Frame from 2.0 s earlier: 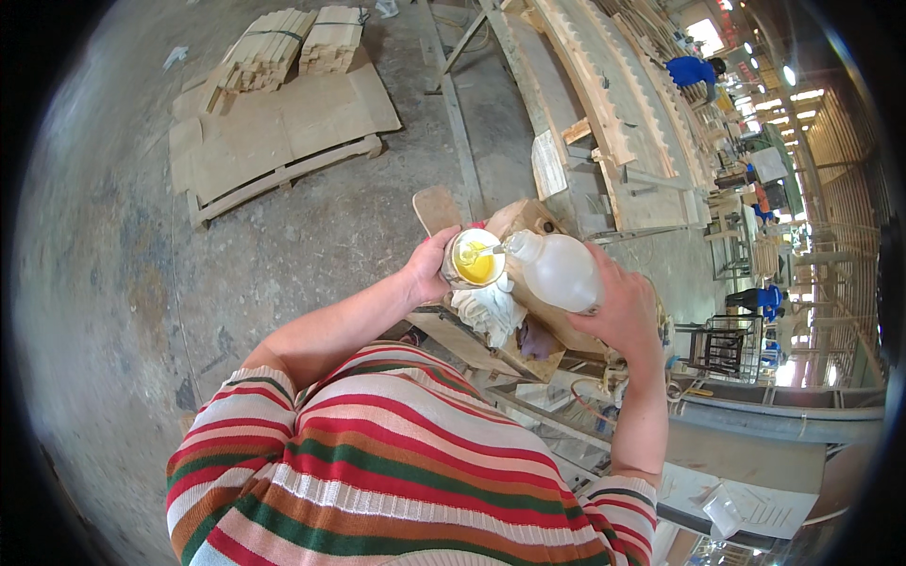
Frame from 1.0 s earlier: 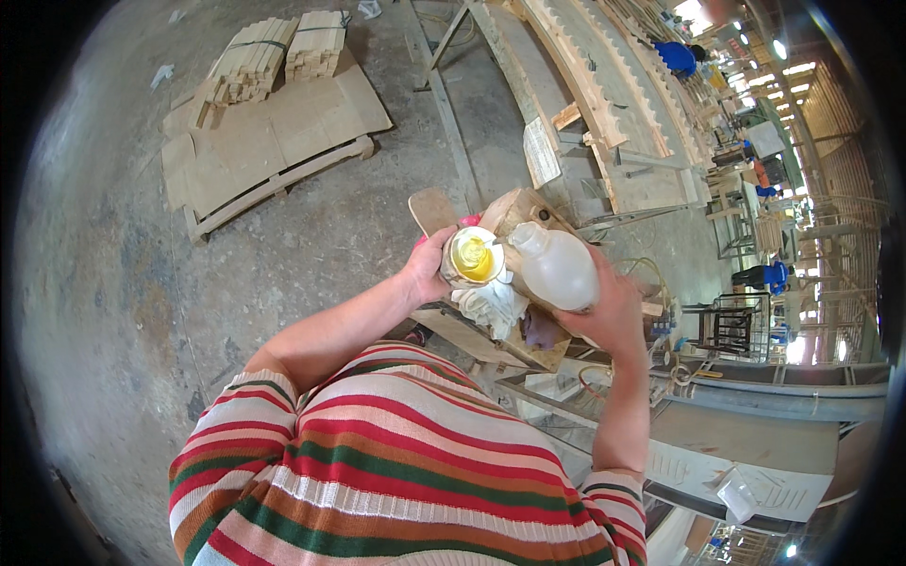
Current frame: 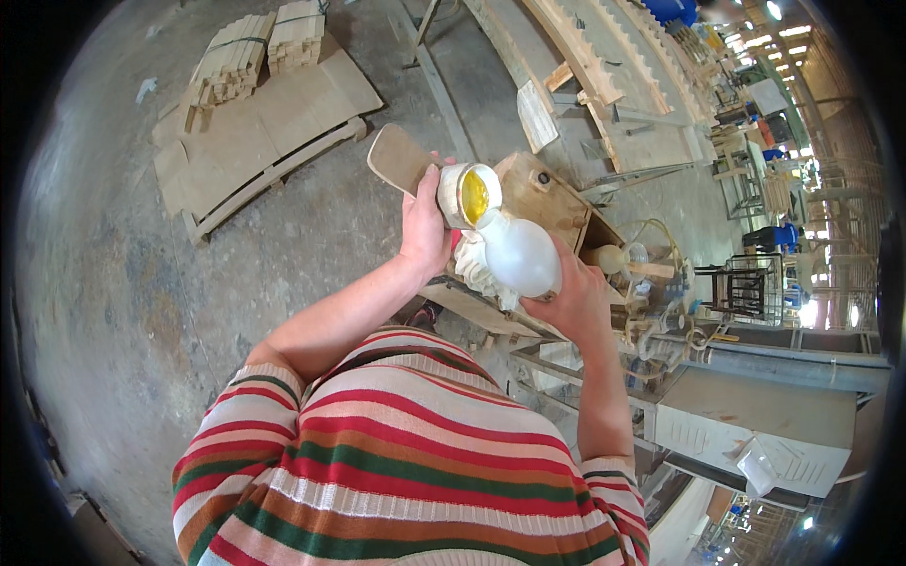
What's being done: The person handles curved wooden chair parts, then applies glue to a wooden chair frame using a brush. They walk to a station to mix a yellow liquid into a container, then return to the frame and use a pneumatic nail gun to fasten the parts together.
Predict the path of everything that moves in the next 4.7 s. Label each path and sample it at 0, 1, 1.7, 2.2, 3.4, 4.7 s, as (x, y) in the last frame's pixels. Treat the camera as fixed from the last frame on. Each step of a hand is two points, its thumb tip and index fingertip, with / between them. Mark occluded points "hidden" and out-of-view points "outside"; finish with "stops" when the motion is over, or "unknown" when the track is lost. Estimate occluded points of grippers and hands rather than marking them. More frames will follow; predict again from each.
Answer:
paper cup of yellow liquid: (470, 195) (521, 211) (474, 211) (467, 203) (495, 169) (509, 230)
translucent white plastic bottle: (518, 253) (540, 284) (643, 232) (609, 232) hidden (606, 231)
flat brown rounded scraper: (401, 158) (467, 167) (447, 179) (446, 173) (486, 130) (507, 190)
purple rag: (550, 297) (550, 297) (550, 297) hidden (604, 225) (611, 247)
left hand: (433, 169)/(440, 156) (493, 180)/(512, 179) (462, 189)/(482, 191) (459, 183)/(474, 185) (491, 148)/(507, 151) (510, 204)/(524, 208)
right hand: (531, 300)/(553, 236) (534, 328)/(540, 270) (618, 226)/(647, 231) (589, 232)/(609, 238) (611, 227)/(623, 232) (612, 250)/(620, 252)

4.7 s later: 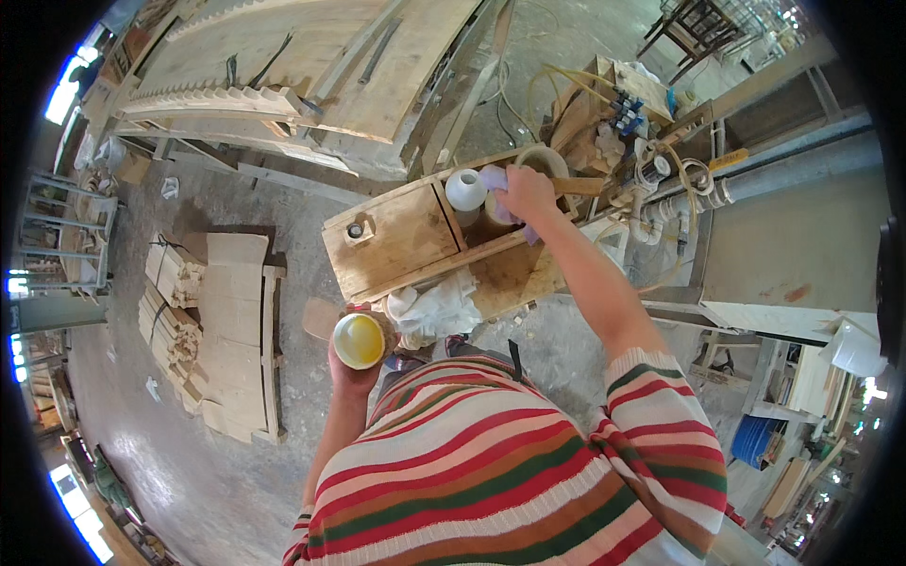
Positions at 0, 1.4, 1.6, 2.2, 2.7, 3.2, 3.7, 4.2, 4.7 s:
paper cup of yellow liquid: (360, 341) (574, 380) (651, 410) (763, 382) (776, 281) (749, 226) (754, 169) (757, 108) (749, 87)
flat brown rounded scraper: (321, 318) (582, 337) (671, 379) (770, 359) (778, 263) (748, 210) (749, 151) (754, 91) (744, 70)
purple rag: (498, 185) (491, 290) (491, 290) hidden hidden hidden hidden hidden hidden
left hand: (338, 323)/(353, 304) (584, 355)/(596, 362) (665, 390)/(668, 403) (769, 369)/(770, 381) (778, 273)/(776, 275) (749, 216)/(750, 215) (751, 158)/(754, 160) (755, 97)/(756, 104) (746, 76)/(750, 86)
right hand: (498, 192)/(511, 181) (585, 400)/(585, 397) (627, 435)/(623, 433) (673, 466)/(664, 468) (782, 413)/(777, 419) (841, 293)/(836, 300) (833, 203)/(831, 207) (812, 129)/(812, 132) (791, 113)/(791, 116)

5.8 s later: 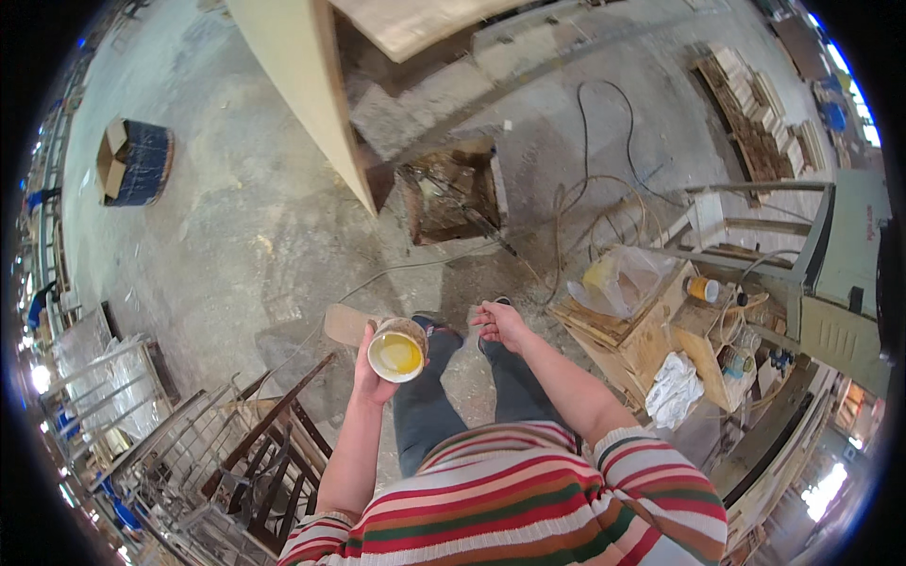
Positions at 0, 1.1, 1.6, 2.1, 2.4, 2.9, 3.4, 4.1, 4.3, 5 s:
paper cup of yellow liquid: (398, 352) (392, 247) (388, 232) (400, 221) (416, 224) (424, 219) (418, 217) (431, 227) stops
flat brown rounded scraper: (347, 325) (365, 234) (360, 233) (368, 226) (386, 231) (392, 224) (385, 225) (400, 226) stops
pneumatic mixing drill: (478, 222) (476, 160) (482, 144) (483, 147) (519, 158) (512, 171) (479, 168) (442, 179) (439, 178) (454, 169)
left hand: (366, 328)/(396, 320) (378, 237)/(393, 230) (374, 232)/(387, 221) (386, 220)/(398, 210) (399, 224)/(409, 215) (403, 220)/(410, 209) (394, 219)/(405, 207) (409, 222)/(425, 213) stops
right hand: (483, 302)/(476, 311) (475, 148)/(471, 132) (460, 157)/(481, 146) (467, 163)/(487, 152) (489, 174)/(492, 168) (494, 194)/(477, 171) (452, 202)/(440, 191) (433, 209)/(423, 202) (437, 198)/(433, 199) (456, 197)/(437, 193)

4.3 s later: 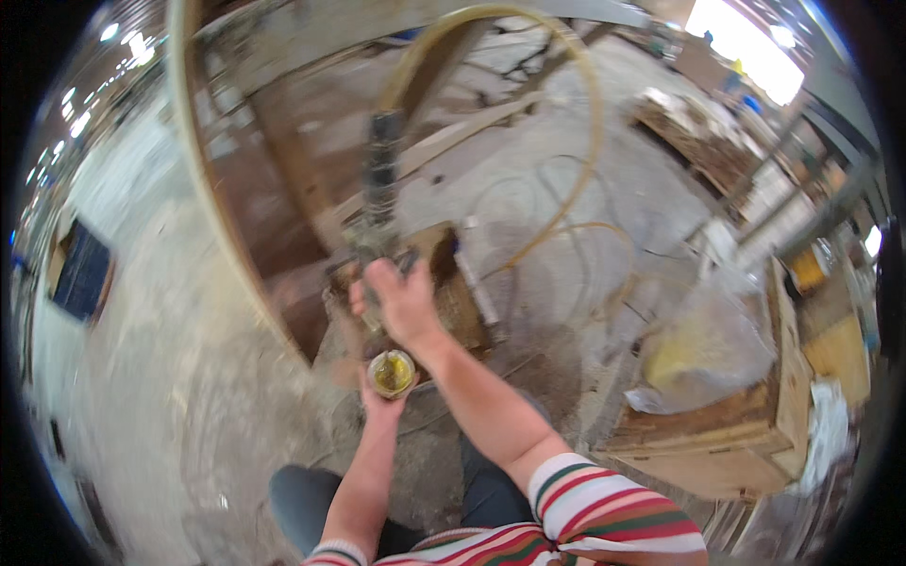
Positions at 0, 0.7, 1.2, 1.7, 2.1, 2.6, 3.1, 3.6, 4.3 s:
pneumatic mixing drill: (378, 262) (393, 248) (417, 248) (390, 258) (387, 264) (390, 260) (391, 257) (392, 251) (363, 253)
right hand: (364, 259)/(359, 271) (398, 225)/(363, 247) (429, 227)/(385, 252) (409, 239)/(362, 264) (401, 246)/(362, 264) (400, 241)/(364, 261) (400, 237)/(361, 258) (402, 231)/(362, 252) (347, 267)/(346, 278)

